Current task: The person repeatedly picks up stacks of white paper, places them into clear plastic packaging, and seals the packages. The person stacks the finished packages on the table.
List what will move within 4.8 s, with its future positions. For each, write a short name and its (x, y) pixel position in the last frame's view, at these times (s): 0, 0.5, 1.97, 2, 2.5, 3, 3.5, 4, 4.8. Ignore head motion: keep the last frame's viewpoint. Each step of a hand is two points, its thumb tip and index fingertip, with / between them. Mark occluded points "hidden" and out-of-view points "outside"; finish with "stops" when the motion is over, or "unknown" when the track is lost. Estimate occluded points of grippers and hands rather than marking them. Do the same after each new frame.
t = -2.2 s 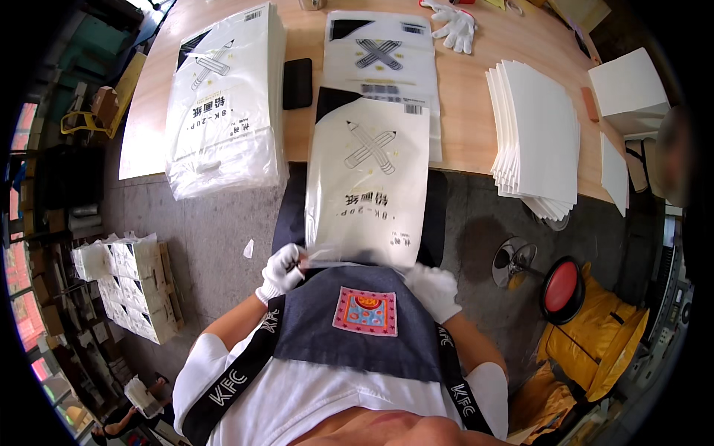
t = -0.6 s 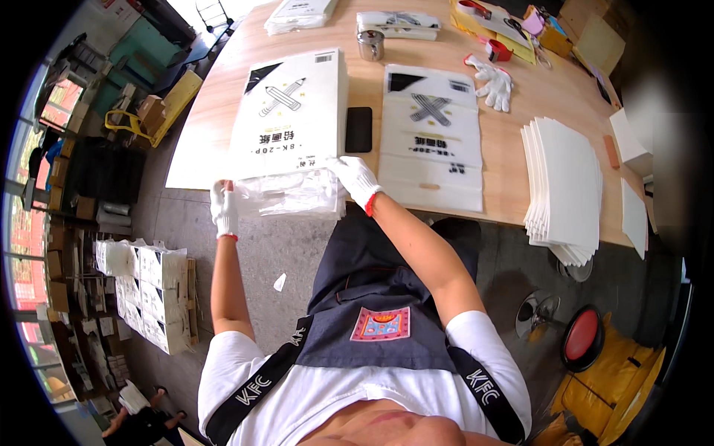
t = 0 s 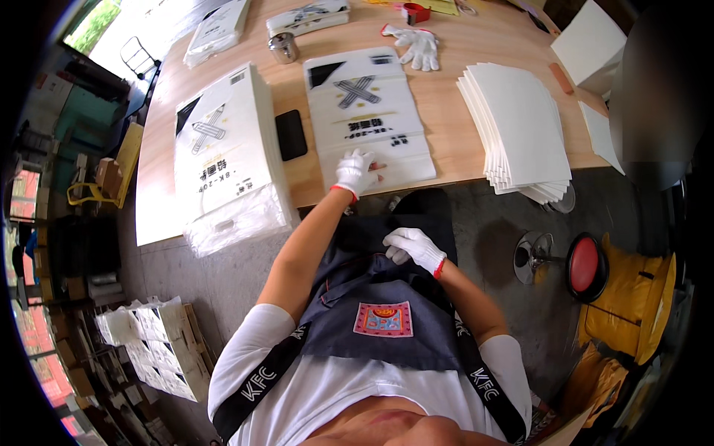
clear printed plastic bag: (365, 115) (371, 111) (398, 126) (398, 126) (398, 126) (363, 113) (393, 132) (386, 159) (389, 182)
stack of white paper: (523, 120) (523, 120) (533, 127) (534, 130) (480, 190) (414, 196) (406, 176) (388, 169) (389, 184)
left hand: (375, 174)/(369, 165) (367, 144)/(371, 143) (479, 196)/(477, 188) (476, 189)/(476, 186) (454, 215)/(447, 180) (364, 154)/(355, 123) (427, 230)/(436, 229) (395, 235)/(404, 232) (356, 257)/(348, 255)
right hand: (389, 238)/(386, 244) (380, 150)/(376, 158) (514, 182)/(520, 175) (505, 189)/(512, 182) (490, 205)/(483, 192) (453, 245)/(459, 235) (414, 183)/(409, 175) (429, 223)/(435, 209) (434, 246)/(443, 253)

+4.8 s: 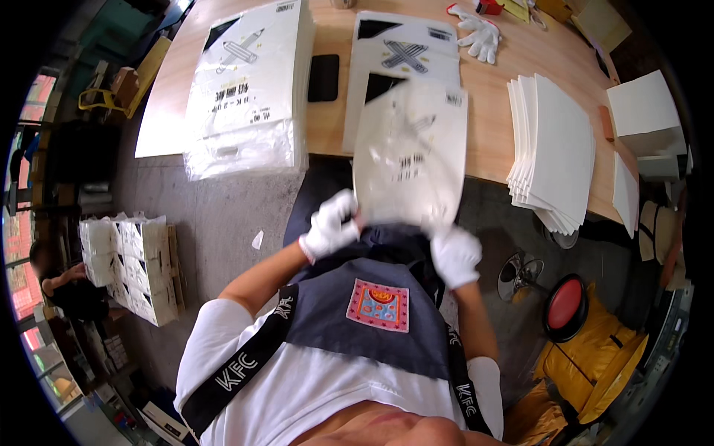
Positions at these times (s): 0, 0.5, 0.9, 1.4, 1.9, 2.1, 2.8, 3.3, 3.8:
clear printed plastic bag: (412, 154) (398, 156) (387, 144) (243, 82) stops
stack of white paper: (412, 156) (399, 151) (389, 138) (242, 76) (248, 78) stops
clear printed plastic bag: (404, 56) (404, 56) (404, 56) (404, 56) (404, 56) (404, 56) (469, 93) (545, 122) (546, 147)
left hand: (355, 221)/(348, 217) (324, 207)/(319, 201) (318, 164)/(314, 142) (191, 137)/(182, 125) (268, 181)/(273, 177) (379, 155)/(380, 141) (397, 100)/(400, 101) (433, 113)/(444, 108) (405, 133)/(406, 94)
right hand: (437, 233)/(443, 243) (452, 212)/(438, 226) (409, 201)/(398, 201) (281, 98)/(289, 109) (369, 207)/(364, 206) (402, 215)/(397, 212) (417, 114)/(412, 115) (408, 122)/(409, 118) (500, 180)/(512, 176)

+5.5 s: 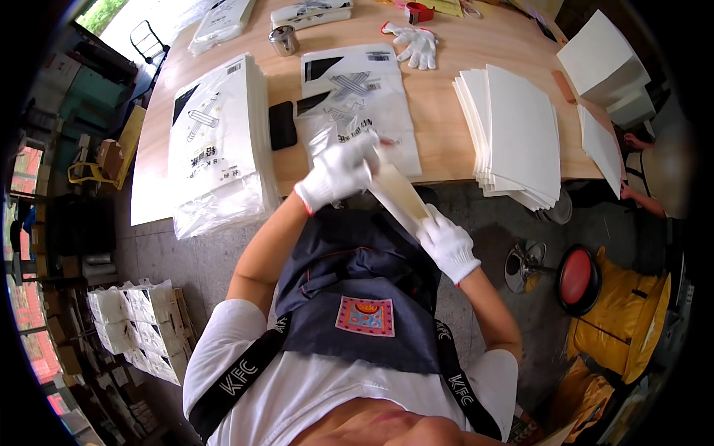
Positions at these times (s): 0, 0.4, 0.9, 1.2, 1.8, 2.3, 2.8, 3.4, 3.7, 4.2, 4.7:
clear printed plastic bag: (348, 132) (359, 137) (373, 139) (365, 151) (364, 203) (367, 155) (362, 156) (363, 155) (245, 136) (214, 144) (214, 144)
stack of white paper: (398, 197) (385, 188) (391, 168) (368, 183) (364, 206) (367, 153) (361, 150) (363, 147) (240, 127) (213, 137) (213, 137)
clear printed plastic bag: hidden (337, 96) (337, 96) (337, 96) (337, 96) (337, 96) (337, 96) (337, 96) (337, 96) (337, 96) (352, 109)
left hand: (361, 169)/(370, 165) (378, 227)/(380, 227) (423, 218)/(434, 213) (378, 227)/(379, 226) (313, 265)/(304, 268) (307, 217)/(302, 216) (308, 235)/(304, 234) (315, 185)/(316, 193) (172, 197)/(191, 201) (227, 227)/(232, 227) (366, 161)/(362, 157)
right hand: (423, 234)/(426, 224) (418, 183)/(406, 173) (375, 187)/(381, 159) (400, 224)/(410, 193) (415, 272)/(427, 276) (414, 229)/(425, 237) (411, 199)/(407, 202) (413, 204)/(404, 203) (307, 161)/(300, 168) (267, 218)/(269, 219) (386, 236)/(380, 236)

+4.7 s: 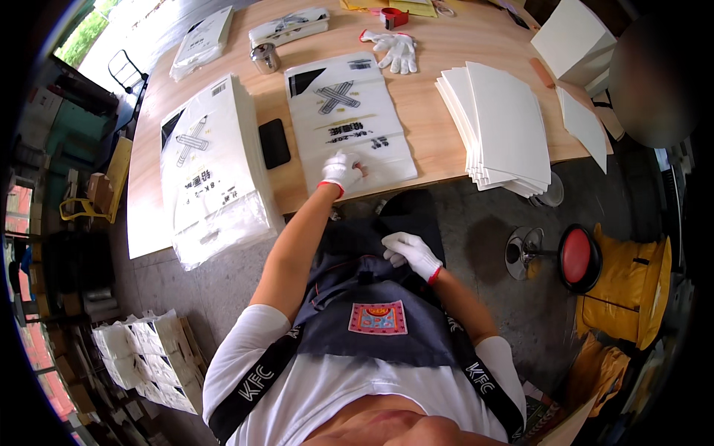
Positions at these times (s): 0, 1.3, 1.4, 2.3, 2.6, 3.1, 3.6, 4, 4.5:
clear printed plastic bag: (347, 120) (339, 121) (345, 128) (339, 134) (339, 134) (322, 138) (350, 152) (370, 139) (346, 166)
stack of white paper: (509, 120) (509, 120) (509, 120) (446, 180) (454, 171) (388, 193) (382, 195) (385, 170) (361, 193)
left hand: (360, 170)/(357, 166) (345, 139)/(338, 119) (346, 143)/(335, 116) (410, 187)/(412, 184) (435, 243)/(444, 206) (338, 146)/(345, 121) (389, 242)/(391, 243) (423, 202)/(434, 199) (388, 221)/(393, 216)
right hand: (390, 241)/(384, 242) (366, 170)/(361, 162) (417, 173)/(418, 164) (492, 193)/(486, 188) (450, 202)/(449, 197) (430, 239)/(436, 230) (410, 194)/(398, 191) (386, 188)/(384, 171) (400, 212)/(409, 184)

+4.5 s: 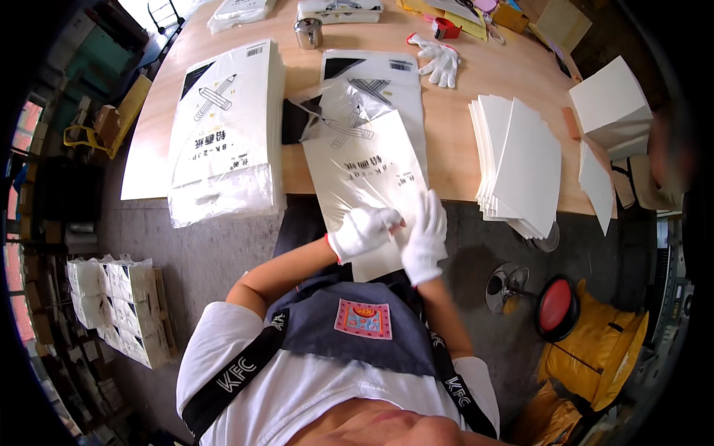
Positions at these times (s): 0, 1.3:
stack of white paper: (370, 192) (374, 158)
left hand: (391, 227)/(397, 224) (313, 211)/(310, 206)
right hand: (404, 221)/(421, 196) (404, 260)/(404, 264)

